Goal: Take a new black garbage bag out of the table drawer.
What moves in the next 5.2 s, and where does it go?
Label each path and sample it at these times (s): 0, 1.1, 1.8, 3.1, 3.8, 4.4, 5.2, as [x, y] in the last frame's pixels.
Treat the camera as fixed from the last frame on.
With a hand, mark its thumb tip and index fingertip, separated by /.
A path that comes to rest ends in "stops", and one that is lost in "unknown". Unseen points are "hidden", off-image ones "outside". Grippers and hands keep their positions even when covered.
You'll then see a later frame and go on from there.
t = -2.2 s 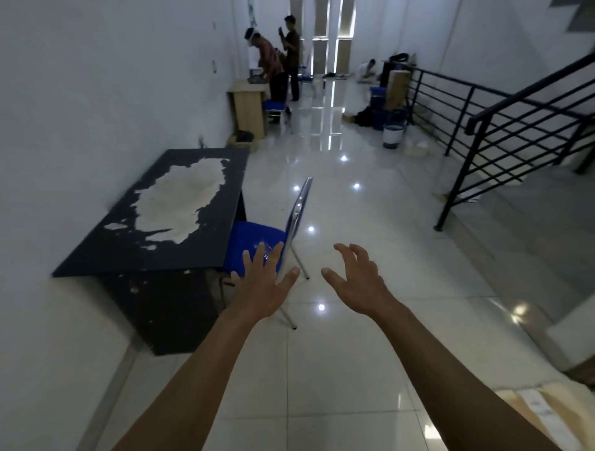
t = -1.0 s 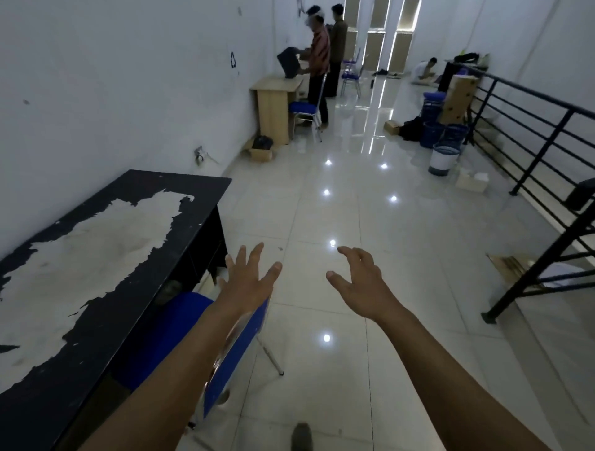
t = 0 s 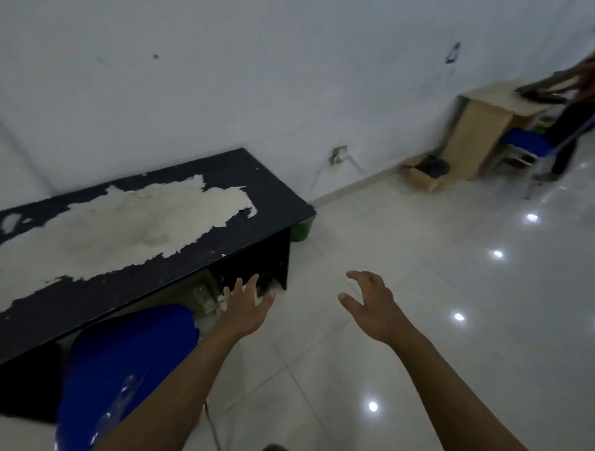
black garbage bag: hidden hidden hidden [275, 256] [271, 249] [263, 233] [250, 228]
black table drawer with lock: hidden hidden [276, 240] [298, 264] [296, 264] [293, 263] [270, 237]
left hand: [273, 292]/[257, 273] [278, 249]/[257, 235] [267, 253]/[261, 237] [275, 248]/[270, 243] [272, 253]/[267, 245] [256, 239]/[257, 226] [245, 235]/[241, 227]
right hand: [341, 291]/[347, 270] [302, 238]/[293, 217] [299, 230]/[295, 216] [288, 268]/[287, 278] [286, 268]/[284, 276] [283, 267]/[281, 276] [271, 262]/[264, 244]

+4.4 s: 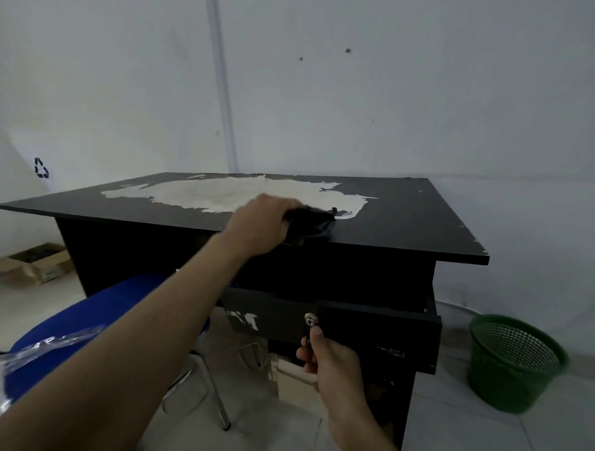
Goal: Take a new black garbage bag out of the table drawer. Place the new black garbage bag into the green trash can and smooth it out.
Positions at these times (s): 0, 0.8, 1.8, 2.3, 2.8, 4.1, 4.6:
black garbage bag: [308, 224] [309, 221] outside outside outside outside outside
black table drawer with lock: [327, 325] [344, 268] hidden hidden hidden hidden hidden
left hand: [282, 220]/[305, 206] [287, 221]/[295, 212] outside outside outside outside [579, 52]/[575, 64]
right hand: [316, 328]/[298, 345] [329, 326]/[336, 284] outside outside outside outside outside

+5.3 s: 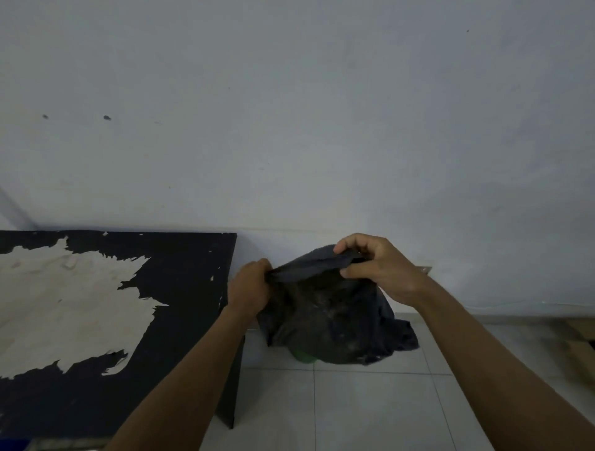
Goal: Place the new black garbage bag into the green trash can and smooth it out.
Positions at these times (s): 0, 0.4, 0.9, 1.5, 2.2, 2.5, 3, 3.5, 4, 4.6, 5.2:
black garbage bag: [330, 309] [358, 339] [322, 325] [308, 350] [310, 347] [310, 341] [313, 356] [317, 357] [316, 349] [315, 358] [310, 355]
green mesh trash can: [303, 357] [303, 357] [303, 357] [303, 357] [303, 357] [303, 357] [303, 357] [309, 368] [315, 379] [320, 384] [307, 386]
left hand: [265, 278]/[270, 273] [280, 289]/[293, 287] [259, 300]/[268, 307] [281, 334]/[286, 331] [278, 330]/[280, 332] [288, 337]/[281, 328] [292, 349]/[288, 346] [289, 360]/[293, 356] [305, 373]/[296, 336] [308, 361]/[309, 357] [307, 364]/[308, 355]
right hand: [342, 274]/[335, 253] [411, 295]/[402, 285] [372, 311]/[370, 299] [339, 331]/[333, 330] [340, 334]/[337, 330] [329, 330]/[335, 322] [328, 351]/[333, 343] [341, 355]/[351, 338] [317, 359]/[316, 334] [324, 364]/[321, 354] [316, 365]/[314, 354]

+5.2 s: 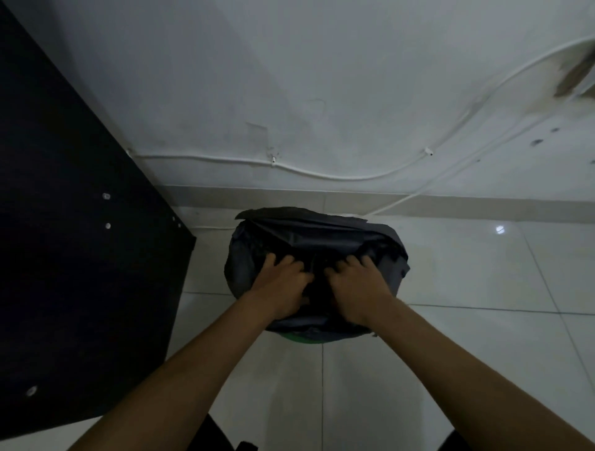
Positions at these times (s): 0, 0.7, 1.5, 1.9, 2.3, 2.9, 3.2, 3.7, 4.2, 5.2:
black garbage bag: [317, 272] [315, 275] [314, 271] [316, 268] [313, 280] [300, 306] [297, 320] [293, 304] [307, 281] [329, 289]
green mesh trash can: [307, 338] [315, 334] [316, 209] [314, 205] [317, 214] hidden hidden hidden hidden hidden
left hand: [308, 293]/[311, 273] [302, 312]/[292, 239] [287, 321]/[281, 243] [283, 304]/[275, 236] [258, 306]/[254, 223] [275, 230]/[278, 234] [264, 228]/[265, 244] [265, 247]/[246, 222] [240, 258]/[244, 261] [304, 260]/[306, 235]
right hand: [331, 294]/[327, 272] [342, 316]/[341, 263] [342, 313]/[357, 238] [367, 259]/[372, 214] [363, 241]/[365, 241] [349, 243]/[352, 250] [347, 254]/[351, 271] [353, 281]/[348, 283] [364, 292]/[356, 290] [320, 319]/[320, 293]

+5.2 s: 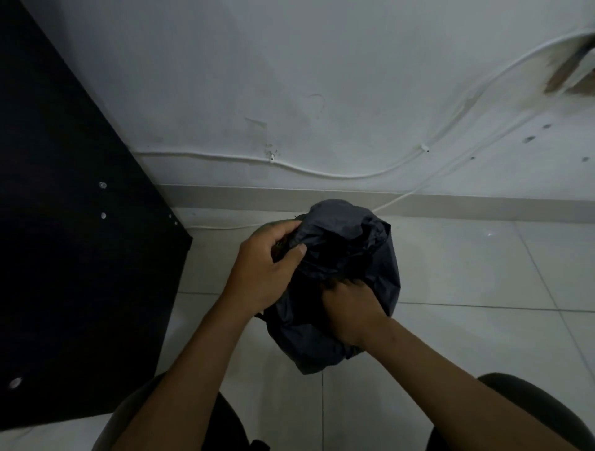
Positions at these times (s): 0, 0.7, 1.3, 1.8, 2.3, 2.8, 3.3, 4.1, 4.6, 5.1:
black garbage bag: [330, 279] [367, 302] [339, 262] [324, 224] [318, 241] [320, 230] [319, 231] [314, 221] stops
green mesh trash can: hidden hidden [273, 208] hidden hidden hidden hidden [312, 279] [310, 279] [317, 283]
left hand: [305, 245]/[306, 221] [312, 254]/[320, 230] [297, 233]/[299, 207] [268, 236]/[263, 216] [267, 247]/[261, 243] [297, 280]/[293, 266] [295, 288]/[286, 273] [284, 270]/[284, 270] [275, 262]/[279, 263] [291, 260]/[286, 259]
right hand: [320, 312]/[320, 287] [300, 309]/[300, 277] [300, 303]/[301, 279] [377, 248]/[398, 238] [360, 286]/[383, 259] [354, 277]/[379, 266] [346, 292]/[351, 275] [353, 269]/[355, 268] [349, 268]/[350, 268] [356, 264]/[355, 262]

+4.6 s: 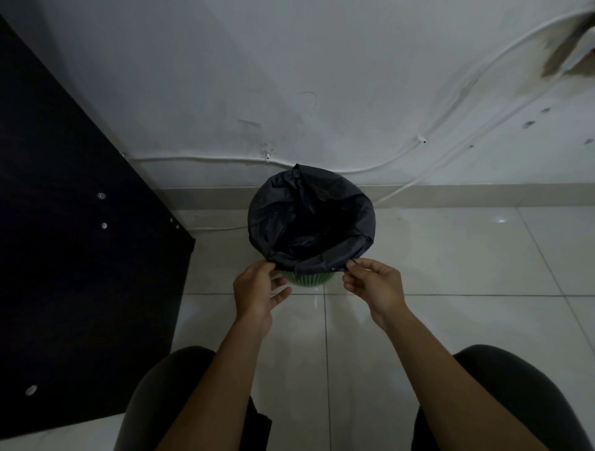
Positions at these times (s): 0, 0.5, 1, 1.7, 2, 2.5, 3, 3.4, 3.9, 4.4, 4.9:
green mesh trash can: [310, 278] [317, 281] [315, 288] [317, 290] [316, 288] [315, 287] [310, 282] [315, 286] [316, 289] [316, 292] [320, 294]
left hand: [274, 263]/[278, 263] [290, 260]/[285, 259] [286, 259]/[287, 259] [286, 258]/[287, 258] [287, 260]/[283, 258] [280, 255]/[279, 251] [284, 243]/[282, 253] [291, 258]/[289, 258] [274, 250]/[275, 248] [265, 248]/[267, 248] [272, 252]/[274, 251]
right hand: [347, 265]/[348, 265] [355, 261]/[353, 259] [346, 261]/[349, 262] [351, 266]/[349, 263] [350, 265]/[360, 265] [344, 267]/[357, 261] [333, 266]/[343, 263] [339, 284]/[360, 269] [351, 265]/[353, 257] [344, 268]/[345, 254] [355, 260]/[362, 256]

